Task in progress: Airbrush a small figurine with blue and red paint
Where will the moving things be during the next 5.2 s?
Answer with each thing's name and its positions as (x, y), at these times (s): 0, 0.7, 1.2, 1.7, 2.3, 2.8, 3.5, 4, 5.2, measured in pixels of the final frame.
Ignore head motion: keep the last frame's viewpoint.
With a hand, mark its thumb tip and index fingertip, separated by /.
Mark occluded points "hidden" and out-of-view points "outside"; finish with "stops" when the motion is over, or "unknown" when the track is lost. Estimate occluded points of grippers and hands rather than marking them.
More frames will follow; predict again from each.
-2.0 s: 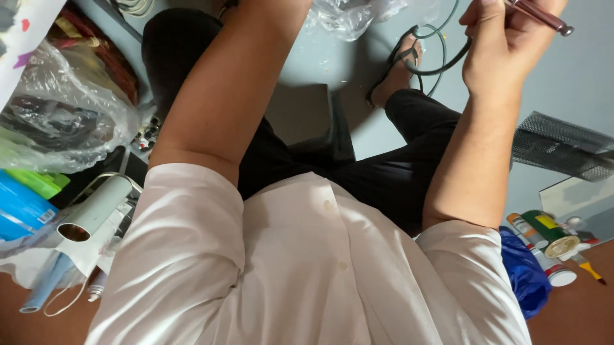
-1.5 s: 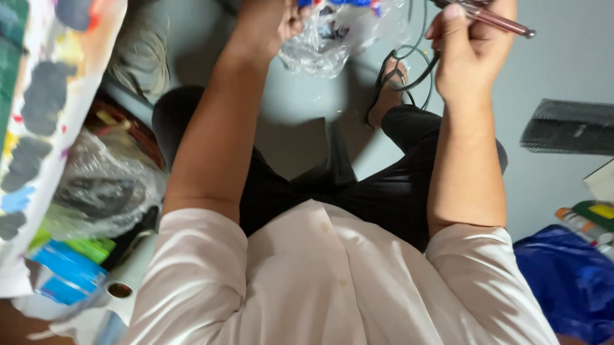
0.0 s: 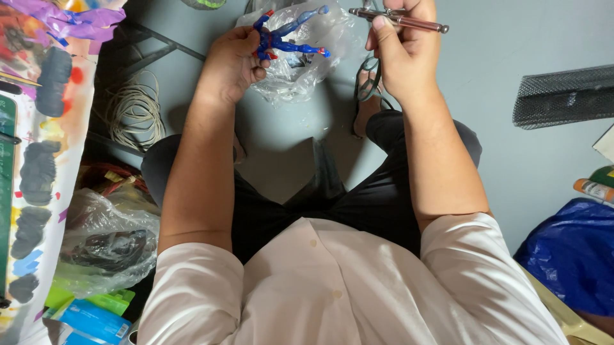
airbrush with dark red handle: (396, 18) (398, 19) (378, 33) (374, 36) (377, 32) (362, 43) (367, 39) (362, 41) (369, 38)
left hand: (259, 32)/(259, 34) (260, 33)/(259, 35) (262, 30)/(263, 37) (265, 28)/(264, 37) (266, 29)/(264, 40) (268, 30)/(268, 40) (270, 31)/(270, 39) (270, 32)/(270, 38) (276, 46)/(275, 35)
right hand: (380, 19)/(391, 8) (381, 19)/(393, 12) (363, 32)/(373, 23) (359, 35)/(371, 27) (361, 33)/(373, 25) (347, 42)/(358, 34) (352, 40)/(362, 32) (347, 43)/(356, 35) (353, 39)/(362, 24)

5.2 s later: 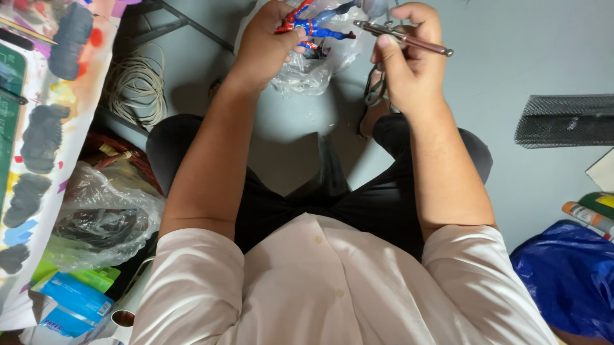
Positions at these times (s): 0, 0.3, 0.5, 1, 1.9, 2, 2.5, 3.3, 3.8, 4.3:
blue and red figurine: (309, 27) (312, 19) (313, 20) (318, 22) (316, 21) (316, 22) (314, 18) (311, 17) stops
airbrush with dark red handle: (401, 37) (398, 38) (392, 39) (394, 39) (399, 37) (401, 36) (406, 34) (411, 29) (400, 34) (410, 27)
left hand: (300, 34)/(299, 23) (302, 29)/(295, 18) (304, 28)/(296, 21) (307, 34)/(302, 21) (306, 34)/(300, 24) (305, 34)/(299, 22) (304, 31)/(297, 22) (302, 28)/(292, 21) (303, 28)/(291, 23) (301, 21)/(290, 23)
right hand: (385, 36)/(396, 22) (382, 37)/(387, 22) (375, 39)/(381, 25) (378, 38)/(387, 31) (382, 37)/(393, 30) (383, 36)/(395, 29) (388, 34)/(399, 28) (396, 29)/(405, 20) (385, 33)/(395, 26) (392, 27)/(401, 21)

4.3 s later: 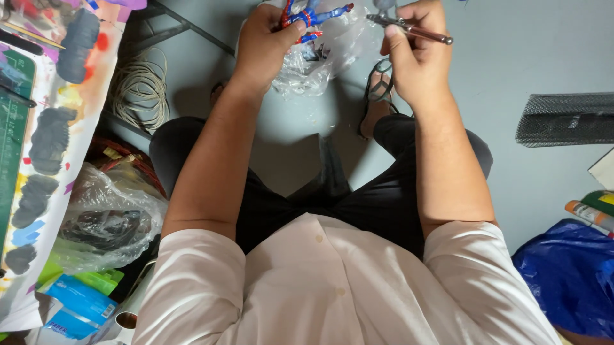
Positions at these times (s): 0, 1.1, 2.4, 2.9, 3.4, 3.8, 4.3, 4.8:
airbrush with dark red handle: (408, 28) (407, 22) (402, 19) (409, 16) (393, 25) (391, 29) (382, 34) (390, 29)
left hand: (301, 24)/(290, 26) (288, 13)/(285, 24) (287, 15)/(292, 25) (299, 25)/(298, 36) (304, 28)/(302, 31) (309, 30)/(305, 35) (309, 31)/(307, 33) (307, 27)/(303, 40)
right hand: (391, 28)/(400, 22) (393, 24)/(402, 16) (388, 17)/(398, 9) (393, 15)/(405, 8) (379, 24)/(389, 17) (376, 28)/(384, 22) (370, 34)/(377, 27) (375, 31)/(382, 24)

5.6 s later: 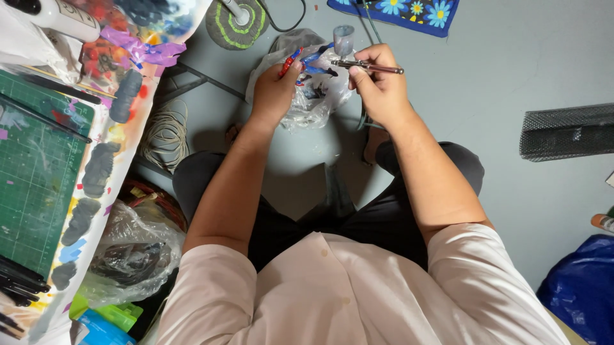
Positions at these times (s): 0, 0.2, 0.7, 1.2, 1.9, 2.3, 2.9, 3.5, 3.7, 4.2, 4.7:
airbrush with dark red handle: (366, 66) (371, 62) (362, 68) (380, 55) (374, 61) (374, 59) (374, 59) (372, 60) (373, 59) (366, 65) (367, 63)
left hand: (296, 63)/(291, 88) (296, 62)/(290, 89) (295, 62)/(290, 88) (294, 60)/(284, 85) (294, 60)/(281, 83) (293, 59)/(281, 83) (292, 59)/(289, 80) (286, 57)/(301, 77) stops
right hand: (355, 68)/(360, 62) (359, 65)/(364, 59) (351, 70)/(355, 65) (367, 56)/(374, 50) (362, 62)/(369, 55) (362, 61)/(368, 56) (364, 60)/(369, 53) (360, 61)/(367, 56) (360, 62)/(365, 56) (355, 66)/(360, 59) (355, 64)/(361, 59)

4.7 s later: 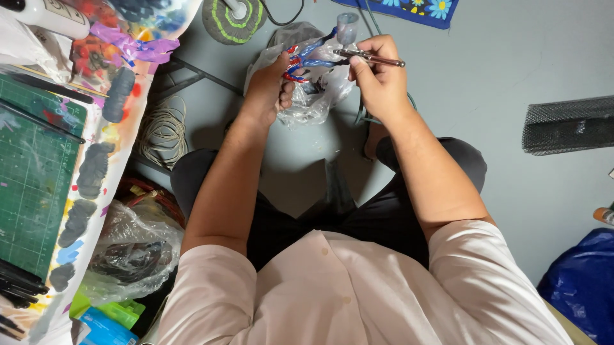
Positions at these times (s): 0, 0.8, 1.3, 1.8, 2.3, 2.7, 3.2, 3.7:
airbrush with dark red handle: (367, 58) (382, 46) (381, 46) (383, 45) (386, 44) (378, 50) (374, 57) (365, 62)
left hand: (284, 52)/(301, 72) (299, 66)/(301, 80) (308, 75)/(299, 90) (310, 77)/(295, 92) (304, 73)/(299, 88) (300, 71)/(301, 78) (298, 71)/(302, 76) (299, 66)/(304, 74)
right hand: (355, 58)/(361, 53) (369, 47)/(376, 40) (368, 47)/(375, 41) (370, 47)/(377, 40) (373, 46)/(381, 39) (367, 52)/(374, 45) (360, 59)/(365, 54) (353, 65)/(359, 60)

